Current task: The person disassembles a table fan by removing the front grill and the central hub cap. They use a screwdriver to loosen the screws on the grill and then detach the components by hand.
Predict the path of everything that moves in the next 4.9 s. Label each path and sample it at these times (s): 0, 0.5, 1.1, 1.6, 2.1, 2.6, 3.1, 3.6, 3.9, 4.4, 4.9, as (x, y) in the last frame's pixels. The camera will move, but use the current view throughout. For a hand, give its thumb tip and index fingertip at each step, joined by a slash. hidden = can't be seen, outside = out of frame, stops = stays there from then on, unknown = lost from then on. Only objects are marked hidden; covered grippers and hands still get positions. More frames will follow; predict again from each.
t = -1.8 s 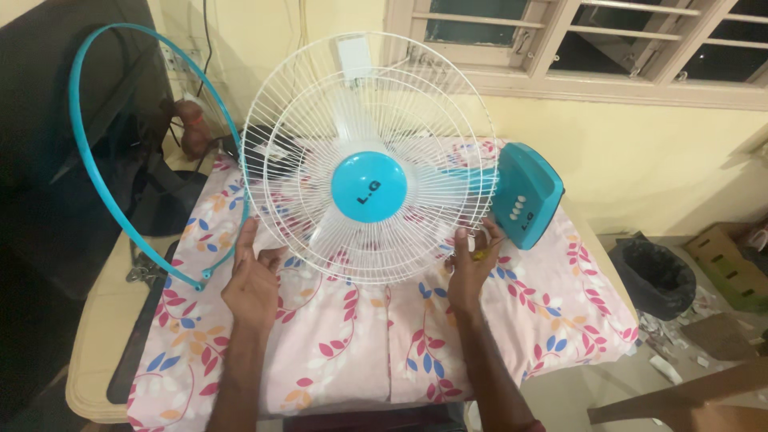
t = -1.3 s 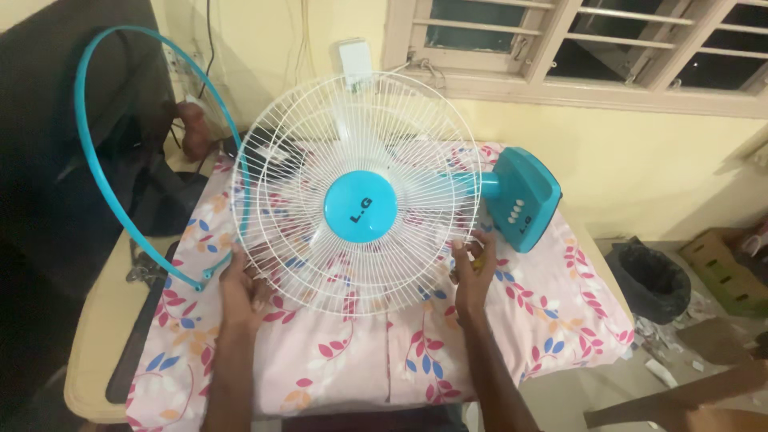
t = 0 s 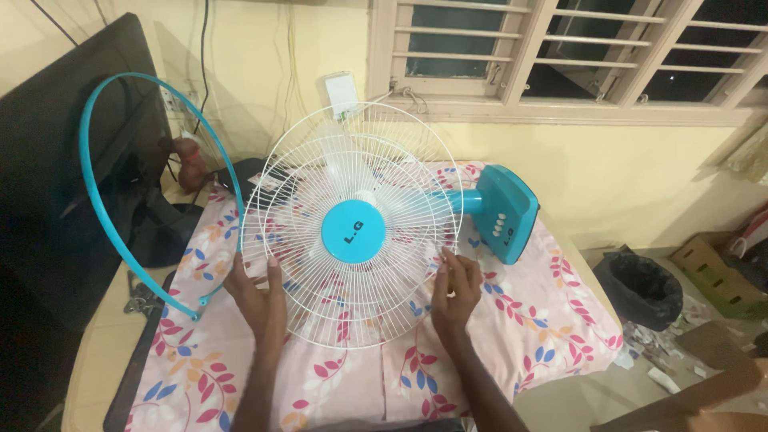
white wire front fan grill: (353, 227) (354, 226) (355, 227) (356, 226) (355, 225) (363, 223) (335, 175) (316, 173) (341, 218) (362, 222) (365, 223)
yellow-handled screwdriver: (449, 278) (406, 255) (401, 249) (401, 243) (488, 249) (501, 248) (501, 223) (510, 200) (514, 181) (489, 200) (402, 244)
round blue hub cap: (353, 232) (354, 230) (356, 231) (357, 231) (360, 230) (367, 236) (347, 240) (336, 225) (347, 216) (363, 222) (367, 225)
left hand: (274, 263)/(239, 251) (281, 266)/(240, 250) (281, 266)/(241, 251) (281, 265)/(240, 251) (280, 269)/(237, 252) (273, 274)/(234, 256) (246, 256)/(188, 233) (236, 229)/(161, 207) (229, 219)/(198, 188) (270, 239)/(258, 218) (266, 253)/(257, 232)
right hand: (444, 267)/(445, 249) (400, 258)/(407, 250) (397, 254)/(404, 243) (401, 247)/(404, 237) (478, 236)/(479, 251) (468, 252)/(478, 251) (469, 218)/(490, 211) (468, 203)/(489, 174) (483, 176)/(473, 155) (467, 191)/(475, 196) (395, 245)/(393, 246)

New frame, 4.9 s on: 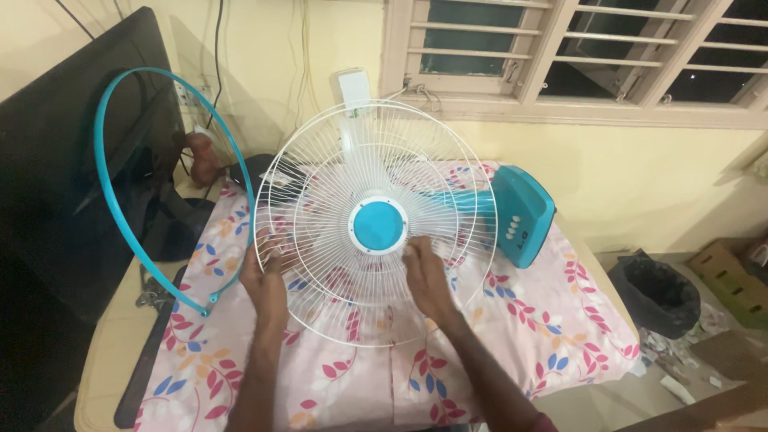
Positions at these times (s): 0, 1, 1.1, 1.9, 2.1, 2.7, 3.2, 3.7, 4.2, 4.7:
yellow-handled screwdriver: (414, 246) (403, 257) (403, 258) (397, 258) (396, 258) (394, 258) (386, 264) (382, 258) (386, 254) (377, 269)
left hand: (277, 252)/(268, 230) (276, 271)/(255, 245) (284, 272)/(287, 239) (358, 266)/(364, 242) (358, 265)/(362, 241) (356, 270)/(363, 247) (360, 273)/(370, 246) (359, 271)/(364, 241) (355, 274)/(368, 246) (351, 273)/(365, 245)
right hand: (407, 247)/(405, 248) (390, 258)/(391, 251) (391, 258)/(391, 252) (389, 260)/(389, 250) (387, 261)/(387, 251) (385, 262)/(392, 247) (379, 265)/(388, 255) (382, 261)/(380, 253) (387, 259)/(394, 246) (369, 269)/(373, 259)

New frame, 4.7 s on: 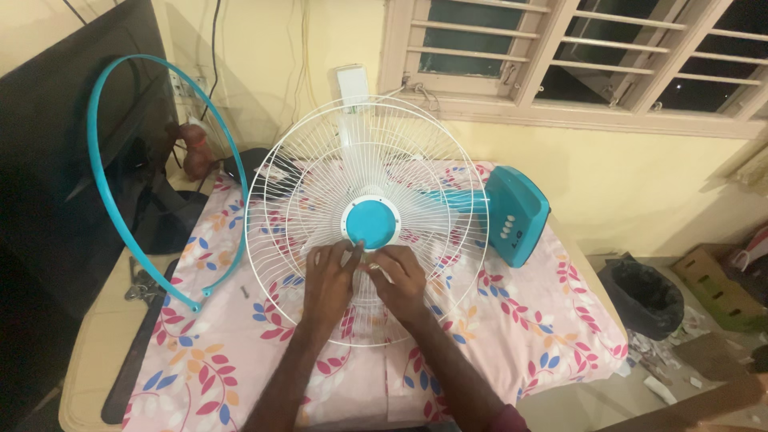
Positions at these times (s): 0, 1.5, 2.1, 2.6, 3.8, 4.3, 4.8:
yellow-handled screwdriver: (374, 265) (369, 256) (373, 253) (369, 250) (382, 250) (438, 222) (430, 225)
right hand: (366, 265)/(371, 254) (362, 257)/(367, 248) (372, 256)/(375, 245) (374, 258)/(367, 243) (384, 255)/(387, 237) (437, 228)/(458, 212) (428, 231)/(446, 219)

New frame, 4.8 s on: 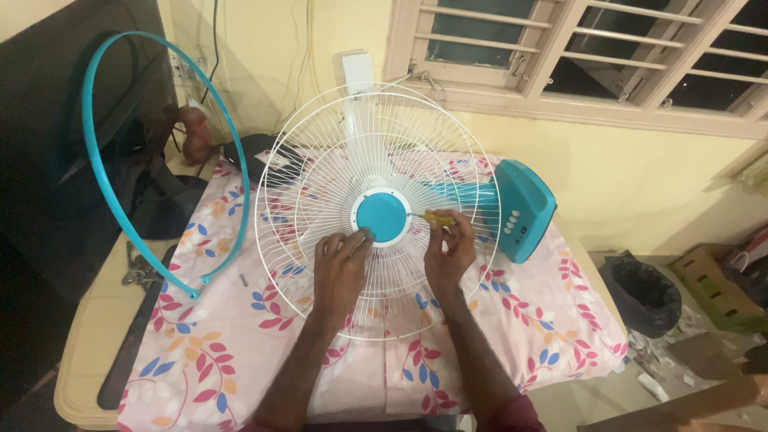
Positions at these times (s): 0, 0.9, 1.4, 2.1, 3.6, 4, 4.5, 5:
yellow-handled screwdriver: (434, 218) (419, 221) (415, 216) (423, 218) (423, 221) (454, 221) (415, 235) (411, 232)
right hand: (432, 224)/(450, 212) (416, 226)/(426, 218) (415, 215)/(417, 206) (421, 222)/(428, 211) (418, 223)/(422, 209) (440, 216)/(444, 204) (404, 223)/(407, 220) (402, 225)/(405, 221)

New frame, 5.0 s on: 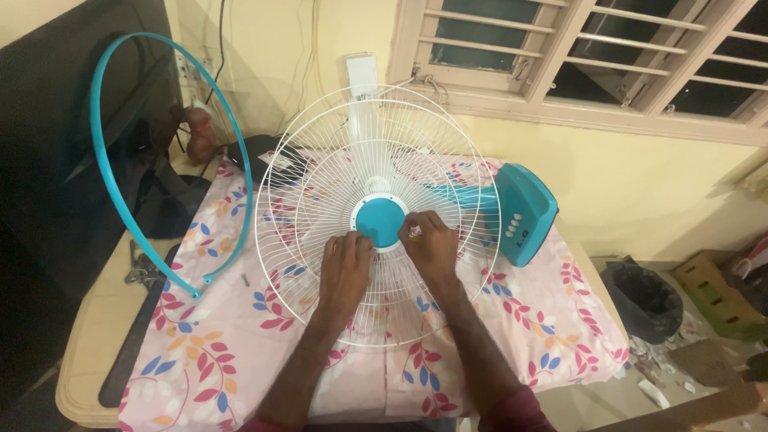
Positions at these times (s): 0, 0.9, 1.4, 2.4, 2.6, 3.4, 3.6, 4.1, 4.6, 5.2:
yellow-handled screwdriver: (414, 232) (414, 236) (407, 248) (393, 214) (397, 214) (391, 207) (386, 208) (384, 202) (386, 206) (394, 208)
left hand: (372, 251)/(369, 244) (369, 250)/(369, 239) (371, 251)/(375, 244) (377, 258)/(387, 249) stops
right hand: (405, 225)/(408, 221) (402, 231)/(403, 221) (380, 248)/(378, 240) (385, 217)/(388, 206) (392, 217)/(396, 206) (389, 211)/(394, 194) (386, 209)/(388, 193) (383, 204)/(376, 170) (384, 205)/(382, 193) (396, 211)/(397, 190)

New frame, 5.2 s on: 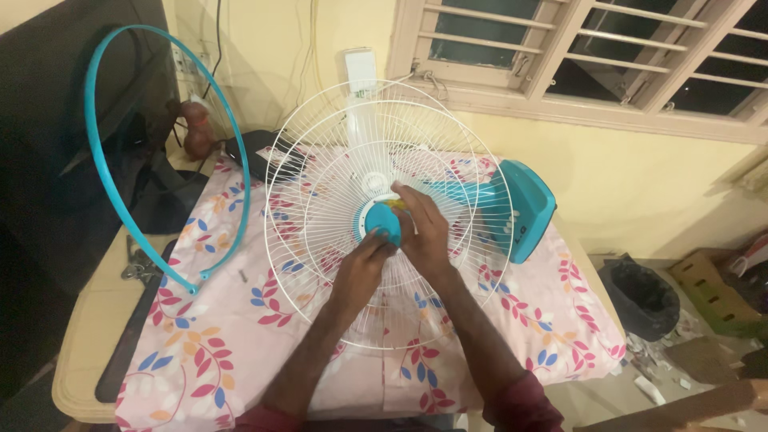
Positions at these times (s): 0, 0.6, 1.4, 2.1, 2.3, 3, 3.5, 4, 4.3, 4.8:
yellow-handled screwdriver: (395, 205) (392, 207) (396, 212) (367, 212) (368, 211) (367, 213) (365, 211) (367, 216) (392, 216) (404, 238)
round blue hub cap: (379, 222) (372, 222) (366, 223) (354, 227) (354, 226) (355, 227) (354, 227) (354, 256) stops
left hand: (384, 255)/(393, 246) (378, 256)/(388, 244) (375, 257)/(391, 245) (375, 258)/(386, 243) (374, 259)/(385, 244) (374, 259)/(383, 247) (373, 260)/(384, 245) (378, 258)/(389, 246) (374, 252)/(384, 241) (360, 231)/(367, 229)
right hand: (398, 208)/(399, 187) (393, 214)/(394, 190) (381, 206)/(382, 202) (365, 210)/(371, 204) (364, 205)/(373, 204) (368, 214)/(370, 202) (366, 212)/(375, 205) (366, 214)/(375, 207) (378, 213)/(384, 204) (375, 234)/(376, 226)

